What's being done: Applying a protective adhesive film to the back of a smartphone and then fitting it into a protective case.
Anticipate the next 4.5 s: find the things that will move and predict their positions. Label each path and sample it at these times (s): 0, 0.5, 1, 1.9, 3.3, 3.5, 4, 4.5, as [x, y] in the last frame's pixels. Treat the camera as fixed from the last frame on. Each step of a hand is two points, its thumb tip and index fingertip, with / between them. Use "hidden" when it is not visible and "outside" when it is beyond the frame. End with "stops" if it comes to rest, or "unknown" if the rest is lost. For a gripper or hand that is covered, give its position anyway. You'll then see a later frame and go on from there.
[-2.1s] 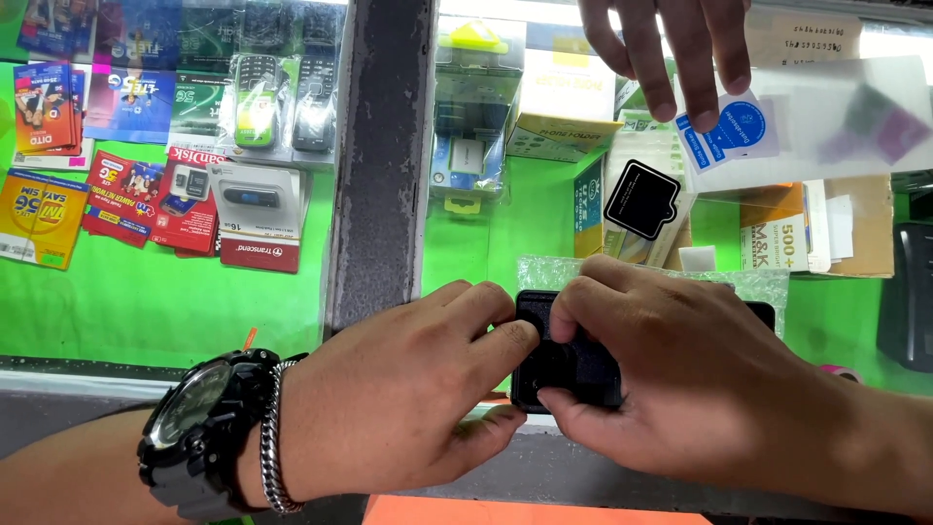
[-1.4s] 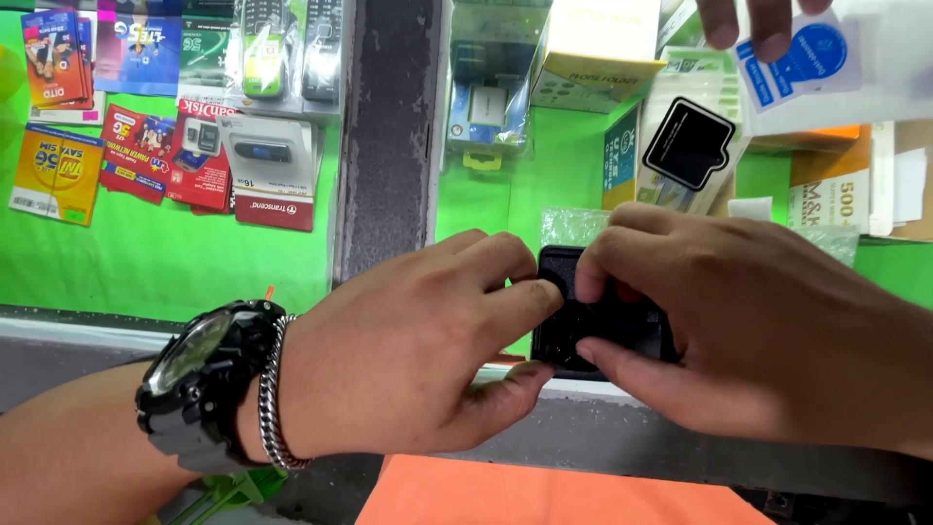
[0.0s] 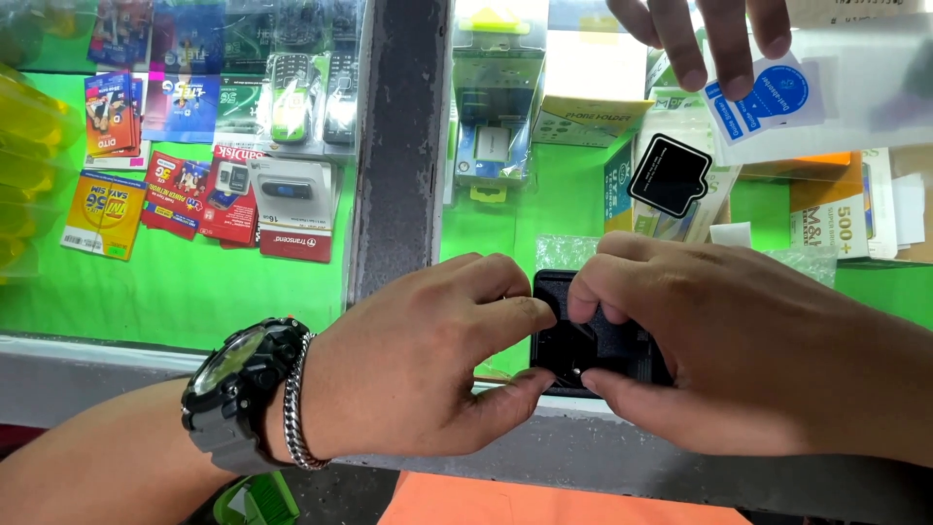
left hand: [547, 382]/[553, 328] [561, 378]/[555, 369] [566, 368]/[568, 353] [563, 356]/[562, 356] [559, 347]/[564, 344] [555, 348]/[565, 343] [553, 397]/[568, 335] [530, 386]/[538, 304]
right hand: [596, 384]/[590, 332] [626, 354]/[593, 340] [625, 360]/[596, 342] [621, 391]/[598, 341] [607, 399]/[601, 341] [609, 385]/[615, 360] [612, 375]/[623, 386] [610, 381]/[618, 384]

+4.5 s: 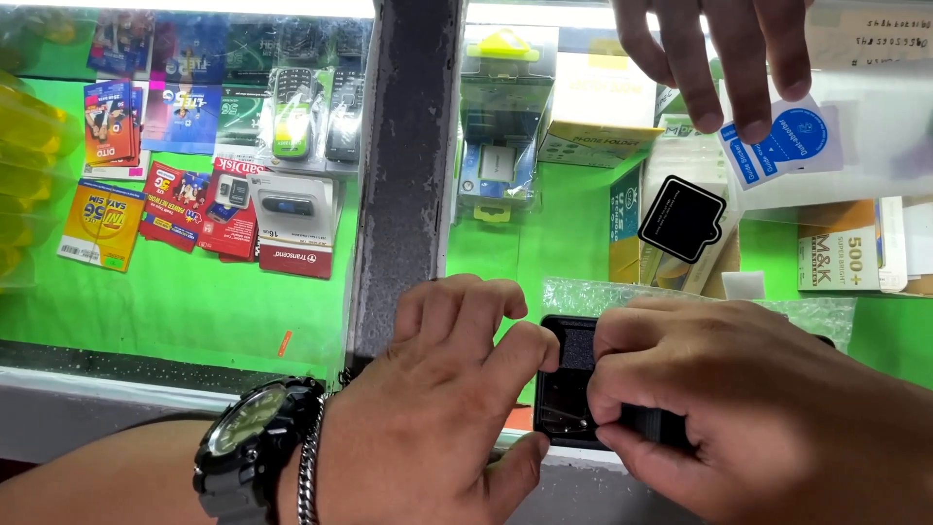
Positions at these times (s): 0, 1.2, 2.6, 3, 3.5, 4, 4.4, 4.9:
left hand: [534, 448]/[543, 363] [542, 438]/[546, 355] [522, 436]/[531, 364] [521, 440]/[528, 372] [517, 439]/[532, 370] [520, 441]/[533, 368] [519, 441]/[531, 375] [517, 449]/[534, 366]
right hand: [615, 437]/[624, 441] [617, 432]/[629, 435] [602, 389]/[622, 416] [619, 408]/[626, 440] [570, 391]/[601, 413] [560, 401]/[601, 421] [555, 389]/[592, 411] [547, 408]/[575, 425]

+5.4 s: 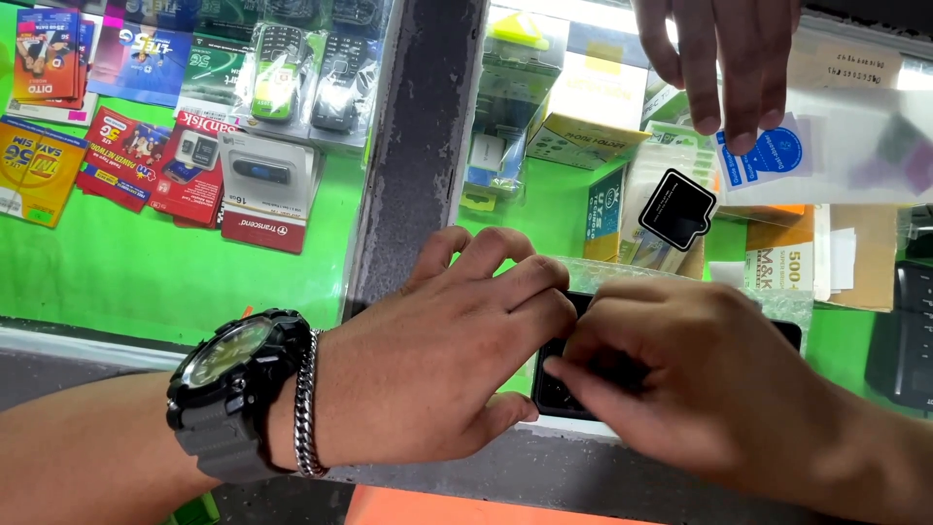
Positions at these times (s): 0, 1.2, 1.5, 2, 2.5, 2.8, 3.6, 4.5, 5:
black smartphone: [641, 365] [650, 365] [657, 366] [677, 371] [663, 366] [659, 366] [665, 366] [667, 368] [648, 372]
left hand: [525, 422]/[555, 334] [523, 419]/[556, 336] [525, 419]/[557, 339] [534, 388]/[545, 304] [547, 377]/[536, 314] [548, 382]/[538, 313] [548, 399]/[537, 313] [545, 407]/[533, 313] [506, 402]/[528, 301]
right hand: [563, 368]/[593, 386] [543, 367]/[621, 366] [543, 368]/[632, 380] [601, 379]/[604, 305] [617, 448]/[597, 315] [617, 444]/[599, 317] [612, 445]/[600, 305] [615, 447]/[601, 311] [613, 452]/[597, 320]

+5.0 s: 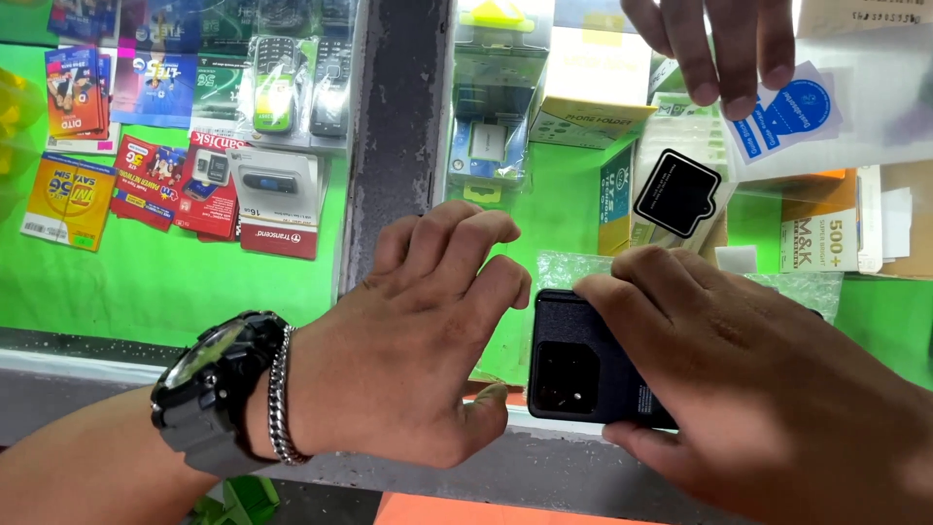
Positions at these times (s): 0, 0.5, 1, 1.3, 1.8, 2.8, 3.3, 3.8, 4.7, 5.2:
left hand: [491, 404]/[506, 301] [496, 407]/[496, 296] [523, 429]/[510, 287] [537, 404]/[511, 286] [493, 412]/[506, 290] [538, 410]/[542, 413] [569, 409]/[582, 400] [561, 411]/[596, 383] [575, 407]/[604, 363] [587, 406]/[607, 390]
right hand: [613, 449]/[586, 315] [609, 437]/[579, 291] [607, 445]/[590, 290] [585, 429]/[590, 293] [625, 453]/[585, 295] [616, 446]/[587, 308] [609, 444]/[593, 312] [606, 443]/[595, 314] [608, 443]/[595, 315] [604, 444]/[594, 306]

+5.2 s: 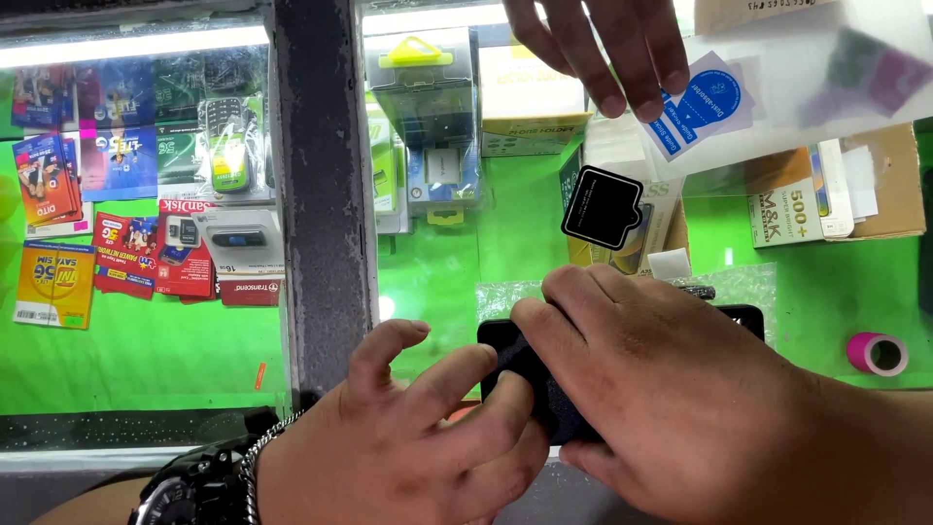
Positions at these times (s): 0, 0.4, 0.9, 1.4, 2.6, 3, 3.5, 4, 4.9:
black smartphone: [590, 382] [592, 381] [589, 382] [594, 380] [590, 412] [593, 450] [597, 516] [624, 481] outside
left hand: [513, 446]/[533, 426] [507, 446]/[526, 434] [465, 472]/[479, 433] [450, 476]/[472, 447] [477, 462]/[496, 442] [476, 427]/[461, 404] [474, 404]/[438, 378] [487, 407]/[504, 351] [467, 506]/[542, 519]
right hand: [566, 464]/[533, 332] [567, 466]/[531, 331] [575, 465]/[528, 322] [573, 465]/[525, 325] [617, 490]/[554, 473] outside/[517, 453] outside/[599, 448] [697, 453]/[720, 346] [633, 483]/[704, 332]

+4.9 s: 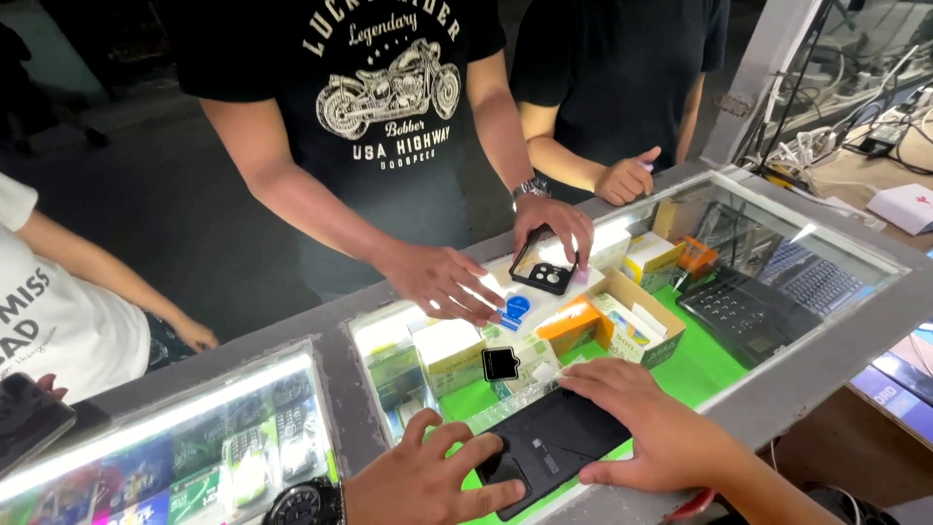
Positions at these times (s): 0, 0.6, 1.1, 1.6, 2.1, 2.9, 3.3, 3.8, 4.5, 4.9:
black smartphone: [554, 442] [541, 428] [552, 424] [548, 424] [537, 429] [542, 429] [546, 440] [558, 449] [543, 442] [544, 436]
left hand: [496, 520]/[524, 478] outside/[504, 487] [507, 520]/[507, 440] [507, 519]/[514, 441] [499, 452]/[505, 459] [507, 496]/[505, 455] [500, 502]/[506, 452] stops
right hand: [576, 472]/[556, 380] [586, 479]/[560, 384] [589, 476]/[565, 387] [588, 476]/[566, 387] [589, 477]/[563, 388] [584, 477]/[560, 389] [581, 481]/[563, 389] [712, 505]/[663, 446] [597, 473]/[578, 383] [598, 470]/[582, 382]

